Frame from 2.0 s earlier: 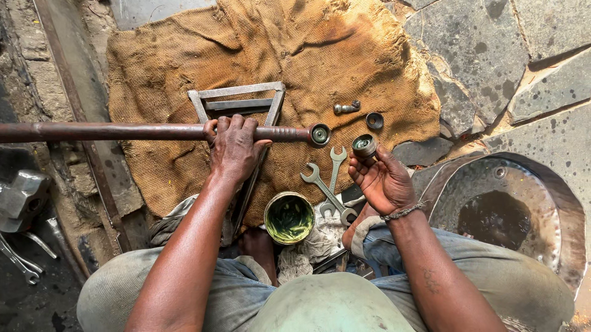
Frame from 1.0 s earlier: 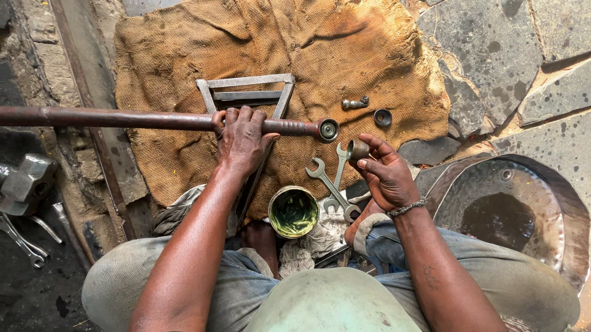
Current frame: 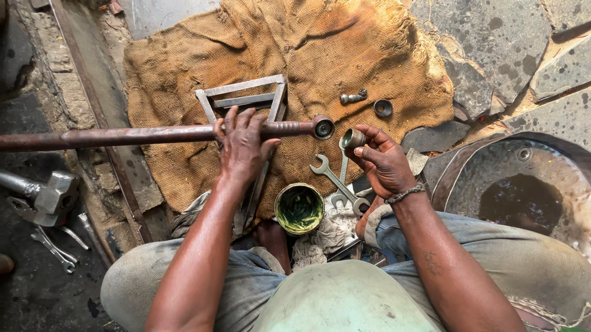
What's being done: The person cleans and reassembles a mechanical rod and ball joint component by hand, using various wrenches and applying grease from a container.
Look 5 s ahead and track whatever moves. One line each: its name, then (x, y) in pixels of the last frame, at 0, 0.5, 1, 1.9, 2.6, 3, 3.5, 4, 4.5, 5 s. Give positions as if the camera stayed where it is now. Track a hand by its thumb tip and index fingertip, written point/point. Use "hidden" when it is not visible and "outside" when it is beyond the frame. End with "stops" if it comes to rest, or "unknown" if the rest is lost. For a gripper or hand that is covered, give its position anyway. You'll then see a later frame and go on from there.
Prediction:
threaded metal socket cap: (353, 139) (324, 155) (306, 155) (309, 151) (333, 162) (335, 177) (332, 174) (323, 173) (312, 167) (310, 161)
small grey-beige wiping rag: (416, 161) (416, 161) (416, 161) (397, 164) (345, 181) (400, 168) (359, 179) (336, 180) (328, 180) (335, 184)
left hand: (279, 143)/(264, 117) (327, 190)/(304, 163) (307, 170)/(294, 152) (308, 166)/(301, 140) (327, 177)/(331, 155) (333, 188)/(335, 158) (334, 188)/(335, 161) (328, 185)/(327, 158) (312, 176)/(315, 153) (300, 167)/(311, 153)
right hand: (358, 148)/(358, 128) (336, 164)/(323, 156) (330, 171)/(319, 161) (406, 156)/(410, 149) (353, 164)/(342, 160) (415, 154)/(396, 146) (340, 177)/(344, 170) (332, 188)/(335, 180) (317, 177)/(320, 173) (337, 179)/(338, 173)

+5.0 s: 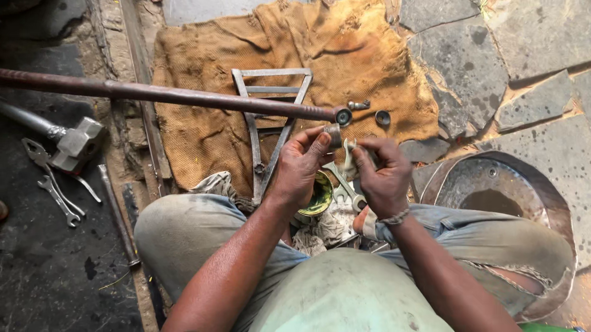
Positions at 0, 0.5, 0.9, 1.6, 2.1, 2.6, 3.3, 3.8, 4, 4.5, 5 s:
threaded metal socket cap: (331, 137) (341, 142) (347, 156) (353, 164) (344, 149) (342, 143) (334, 143) (338, 148) (333, 146) (338, 151) (339, 161)
small grey-beige wiping rag: (349, 160) (352, 145) (362, 146) (370, 174) (360, 156) (358, 159) (352, 157) (356, 160) (353, 160) (349, 171) (356, 162)
left hand: (325, 139)/(331, 133) (341, 154)/(341, 136) (342, 168)/(346, 144) (345, 163)/(356, 148) (328, 146)/(343, 138) (343, 152)/(338, 135) (340, 156)/(331, 138) (345, 159)/(333, 143) (331, 151)/(325, 136) (333, 145)/(340, 145) (340, 153)/(344, 150)
right hand: (354, 152)/(355, 148) (350, 128)/(354, 122) (356, 136)/(359, 137) (372, 153)/(367, 146) (345, 169)/(347, 144) (348, 161)/(348, 145) (346, 161)/(344, 150) (352, 163)/(356, 155) (354, 162)/(355, 151) (345, 168)/(345, 160) (348, 156)/(354, 155)

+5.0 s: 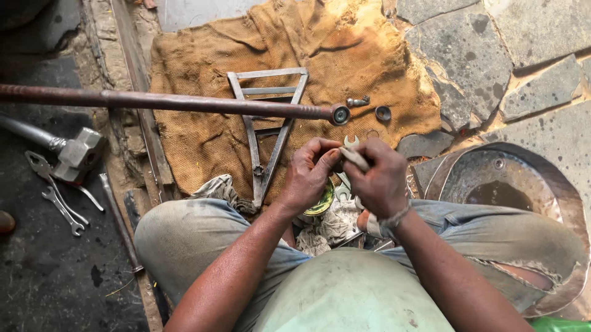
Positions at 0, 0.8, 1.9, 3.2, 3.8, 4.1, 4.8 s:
threaded metal socket cap: (338, 160) (346, 169) (345, 174) (345, 162) (347, 153) stops
small grey-beige wiping rag: (355, 160) (363, 176) (358, 168) (357, 186) (355, 180) stops
left hand: (338, 152)/(343, 148) (344, 163)/(347, 156) (344, 170)/(350, 160) (339, 157)/(349, 151) (337, 152)/(338, 142) (344, 162)/(340, 141) (345, 166)/(338, 143)
right hand: (346, 154)/(353, 153) (359, 166)/(355, 157) (363, 170)/(360, 166) (361, 166)/(351, 161) (363, 160)/(356, 155) stops

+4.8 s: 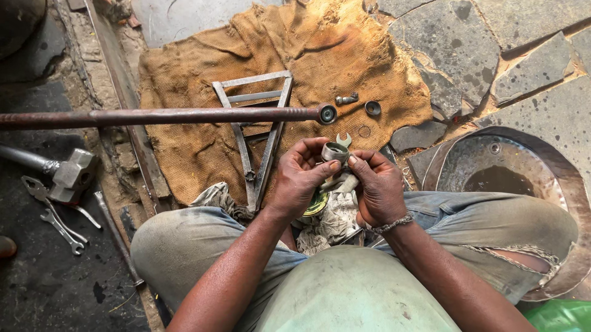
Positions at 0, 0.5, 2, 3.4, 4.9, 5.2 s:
threaded metal socket cap: (335, 154) (330, 154) (339, 173) (336, 155) (333, 155) (315, 152)
small grey-beige wiping rag: (348, 180) (342, 181) (360, 177) (345, 187) (347, 182) (365, 170)
left hand: (335, 165)/(328, 143) (335, 168)/(322, 143) (342, 187)/(330, 151) (324, 155)/(335, 141) (334, 169)/(325, 148) (321, 165)/(305, 140)
right hand: (355, 159)/(351, 154) (348, 162)/(346, 156) (352, 176)/(348, 171) (356, 165)/(350, 160) (355, 167)/(351, 165) (363, 166)/(363, 164)

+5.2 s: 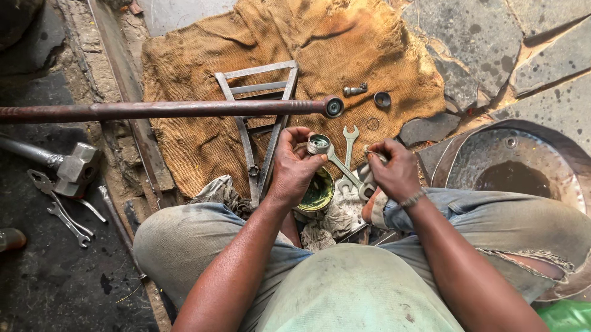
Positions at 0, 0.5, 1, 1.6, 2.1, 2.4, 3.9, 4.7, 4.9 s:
long reddish-brown steel rod with socket end: (164, 110) (164, 110) (164, 110) (187, 119) (154, 126) (151, 126) (155, 131) stops
threaded metal socket cap: (319, 144) (336, 148) (353, 141) (360, 145) (360, 130) (337, 112) (332, 115) stops
left hand: (325, 157)/(309, 131) (332, 161)/(328, 131) (303, 149)/(297, 112) (247, 132)/(248, 110) (249, 131)/(245, 118) (254, 131)/(246, 118) stops
right hand: (370, 157)/(370, 155) (355, 151)/(332, 145) (369, 144)/(353, 132) (370, 152)/(363, 138) (363, 135)/(364, 118) (340, 121)/(336, 101) (324, 124)/(334, 109) (334, 126)/(327, 107) (331, 125)/(330, 106)

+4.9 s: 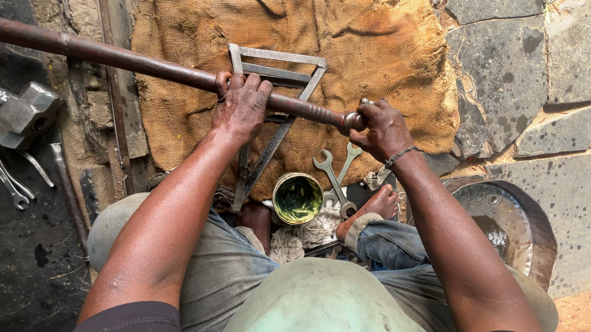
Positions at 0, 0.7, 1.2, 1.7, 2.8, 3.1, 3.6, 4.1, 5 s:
long reddish-brown steel rod with socket end: (148, 66) (146, 65) (147, 65) (147, 65) (147, 65) (143, 64) (143, 64) (146, 63) (197, 102)
threaded metal socket cap: (356, 121) (357, 120) (352, 123) (356, 120) (352, 122) (352, 122) (354, 121) (356, 122) (316, 131)
left hand: (267, 109)/(266, 91) (269, 111)/(266, 90) (268, 112)/(266, 92) (272, 111)/(268, 91) (271, 111)/(265, 91) (271, 110)/(268, 88) (270, 111)/(267, 89) (263, 104)/(268, 90) (237, 128)/(238, 103)
right hand: (354, 133)/(360, 111) (347, 128)/(362, 116) (357, 130)/(347, 115) (353, 130)/(361, 110) (352, 129)/(346, 120) (353, 133)/(354, 109) (353, 134)/(358, 109) (349, 134)/(362, 109) (326, 149)/(335, 124)

